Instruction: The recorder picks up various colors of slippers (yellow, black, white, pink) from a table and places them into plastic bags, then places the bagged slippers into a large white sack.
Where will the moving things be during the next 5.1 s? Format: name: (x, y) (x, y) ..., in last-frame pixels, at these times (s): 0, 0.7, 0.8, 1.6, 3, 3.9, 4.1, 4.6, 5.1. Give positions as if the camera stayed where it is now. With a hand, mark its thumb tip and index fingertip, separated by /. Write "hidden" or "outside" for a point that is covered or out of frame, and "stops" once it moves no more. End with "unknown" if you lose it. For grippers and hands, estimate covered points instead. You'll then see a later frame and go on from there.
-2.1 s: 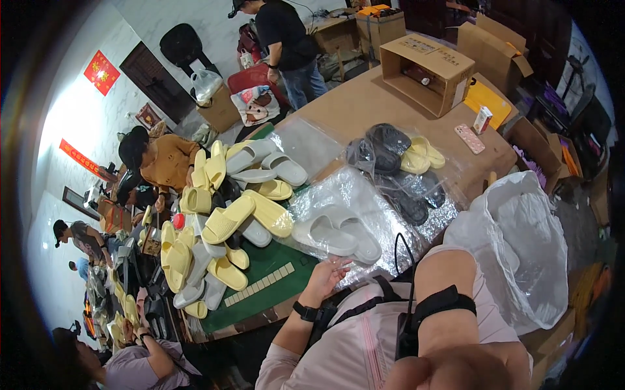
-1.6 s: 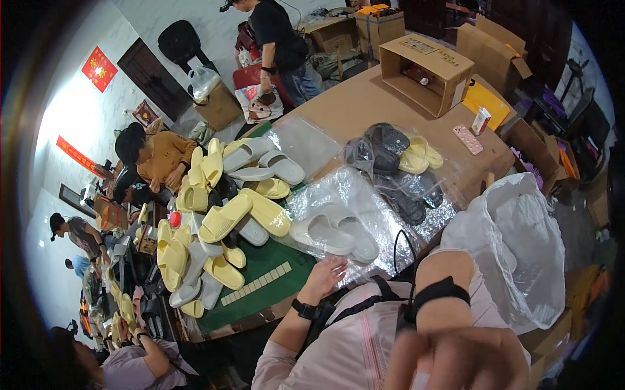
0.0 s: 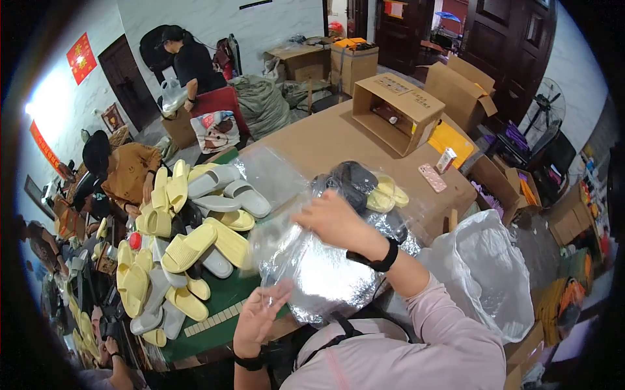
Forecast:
bagged pair of white slippers: (278, 249) (380, 172) (379, 171) (384, 163) stops
pair of yellow slippers: (189, 248) (193, 248) (194, 247) (190, 214) (325, 261) (345, 304) (350, 325) (337, 331) (341, 316)
left hand: (270, 306)/(279, 291) (190, 262)/(195, 267) (189, 261)/(195, 266) (162, 263)/(157, 248) (323, 319)/(322, 306) (315, 313)/(315, 305) (310, 304)/(312, 302) (308, 295)/(306, 295) (303, 291)/(303, 290)
right hand: (314, 228)/(301, 223) (387, 219)/(390, 207) (384, 221)/(388, 208) (305, 271)/(315, 254) (324, 277)/(323, 271) (358, 313)/(352, 303) (363, 334)/(356, 326) (346, 339)/(339, 331) (347, 326)/(344, 319)

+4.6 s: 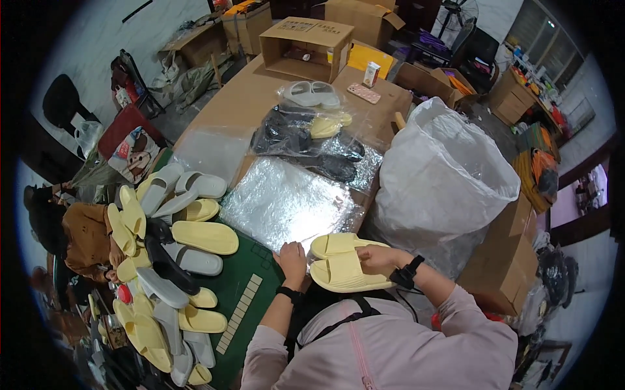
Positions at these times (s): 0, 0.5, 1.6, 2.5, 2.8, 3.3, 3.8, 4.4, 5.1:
pair of yellow slippers: (349, 262) (343, 248) (343, 224) (317, 217) (303, 214) (278, 221) (284, 224) (289, 206) (302, 112)
clear plastic bag: (290, 207) (285, 205) (283, 200) (296, 204) (292, 205) (274, 218) (273, 203) (273, 194) (304, 114)
left hand: (302, 247)/(299, 247) (295, 244)/(295, 244) (311, 251)/(314, 237) (321, 264)/(330, 255) (327, 264)/(334, 251) (246, 246)/(250, 233) (226, 235)/(233, 222) (327, 250)/(331, 220) (515, 303)/(527, 302)
right hand: (360, 267)/(349, 264) (352, 256)/(346, 252) (343, 238)/(345, 237) (319, 237)/(317, 228) (299, 229)/(299, 219) (296, 238)/(281, 220) (309, 215)/(306, 214) (292, 181)/(293, 177) (332, 129)/(328, 124)

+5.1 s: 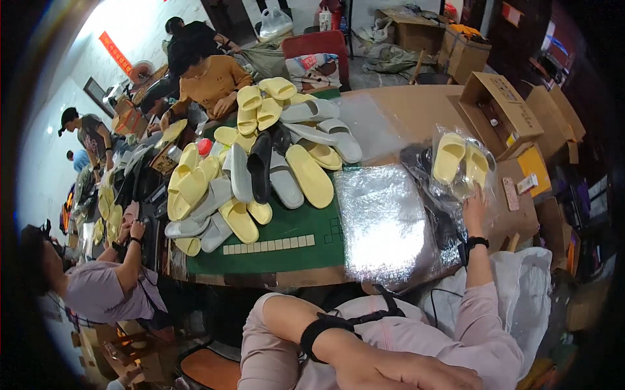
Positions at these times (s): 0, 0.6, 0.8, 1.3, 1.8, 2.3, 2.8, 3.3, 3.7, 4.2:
pair of yellow slippers: (190, 185) (190, 185) (190, 185) (192, 179) (210, 166) (245, 148) (398, 230) (397, 229) (402, 259) (372, 277)
clear plastic bag: (383, 224) (383, 224) (383, 224) (375, 217) (390, 218) (386, 220) (393, 213) (393, 213) (390, 207) (388, 220)
left hand: outside outside (269, 292)/(305, 284) (197, 189)/(180, 186) (209, 174)/(204, 165) (235, 163)/(253, 154) (388, 230)/(392, 230) (368, 283)/(373, 268) (362, 270)/(367, 260) (327, 272)/(335, 265)
right hand: (468, 199)/(470, 191) (425, 230)/(436, 215) (378, 260)/(382, 243) (367, 265)/(374, 250) (362, 262)/(366, 252) (358, 261)/(361, 248) (421, 264)/(423, 261) (387, 238)/(391, 223) (399, 270)/(404, 259) (363, 284)/(370, 272)

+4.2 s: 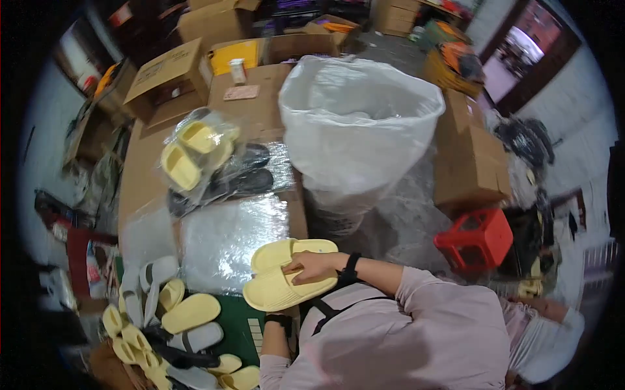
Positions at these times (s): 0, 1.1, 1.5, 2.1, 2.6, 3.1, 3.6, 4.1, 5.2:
pair of yellow slippers: (290, 272) (304, 265) (321, 272) (303, 258) (299, 258) (299, 246) (286, 242) (260, 254) (228, 285)
clear plastic bag: (234, 244) (233, 237) (236, 242) (230, 247) (229, 248) (229, 247) (229, 251) (234, 253) (235, 284)
left hand: (291, 304)/(285, 294) (268, 270)/(266, 266) (254, 270)/(250, 263) (261, 266)/(257, 260) (260, 269)/(258, 259) (243, 277)/(241, 271) (264, 275)/(256, 264) (281, 278)/(277, 266) (208, 336)/(215, 333)
right hand: (296, 282)/(286, 270) (291, 276)/(281, 261) (320, 269)/(313, 269) (309, 259)/(307, 258) (302, 255)/(303, 253) (300, 256)/(298, 250) (286, 261)/(284, 255) (269, 269)/(262, 260) (256, 261)/(248, 258)

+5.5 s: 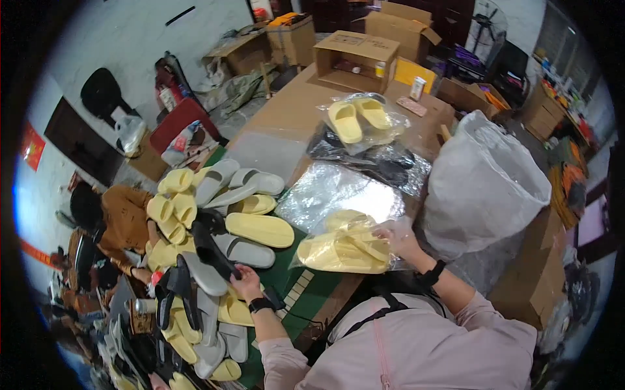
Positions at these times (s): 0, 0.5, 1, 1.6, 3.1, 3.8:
pair of yellow slippers: (345, 245) (365, 247) (416, 237) (324, 205) stops
clear plastic bag: (350, 244) (369, 246) (420, 238) (327, 207) stops
black slipper: (214, 252) (283, 162) (335, 199) (254, 284) (301, 296) (173, 359)
left hand: (232, 268)/(238, 263) (292, 242)/(304, 237) (336, 234)/(345, 235) (285, 312)/(295, 307) (306, 341)/(307, 328) (201, 381)/(202, 374)
right hand: (385, 232)/(379, 230) (393, 241)/(392, 235) (445, 237)/(440, 230) (296, 242)/(293, 223) (288, 246)/(293, 247) (279, 272)/(281, 275)

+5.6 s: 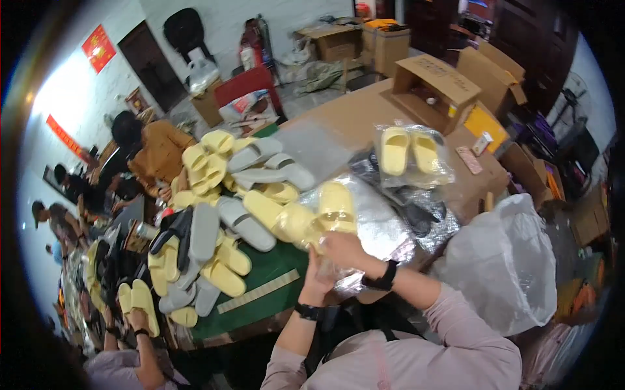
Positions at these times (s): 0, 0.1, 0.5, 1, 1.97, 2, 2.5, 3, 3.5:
pair of yellow slippers: (410, 153) (410, 153) (421, 150) (400, 164) (604, 226) (599, 232) (543, 252) (509, 294) (507, 278)
pair of yellow slippers: (317, 217) (327, 218) (335, 237) (370, 217) (565, 191) (554, 207) (515, 264) (522, 257) (481, 272)
clear plastic bag: (413, 158) (413, 158) (422, 154) (399, 167) (602, 229) (598, 233) (541, 253) (512, 293) (507, 278)
clear plastic bag: (320, 224) (327, 224) (338, 245) (367, 231) (568, 195) (558, 208) (519, 264) (527, 256) (482, 274)
large white sack: (498, 268) (498, 268) (498, 268) (498, 268) (474, 283) (473, 291) (468, 305) (475, 285) (490, 268)
left hand: (319, 247)/(329, 249) (322, 249)/(338, 244) (333, 279)/(320, 261) (356, 234)/(340, 210) (493, 283)/(506, 273) (491, 283)/(499, 277) (477, 286)/(478, 285) (472, 287)/(477, 288) (471, 278)/(479, 280)
right hand: (332, 240)/(336, 239) (333, 261)/(336, 257) (401, 185)/(411, 156) (387, 187)/(389, 172) (581, 261)/(591, 253) (574, 268)/(582, 260) (542, 286)/(543, 275) (546, 274)/(542, 268) (488, 294)/(489, 288)

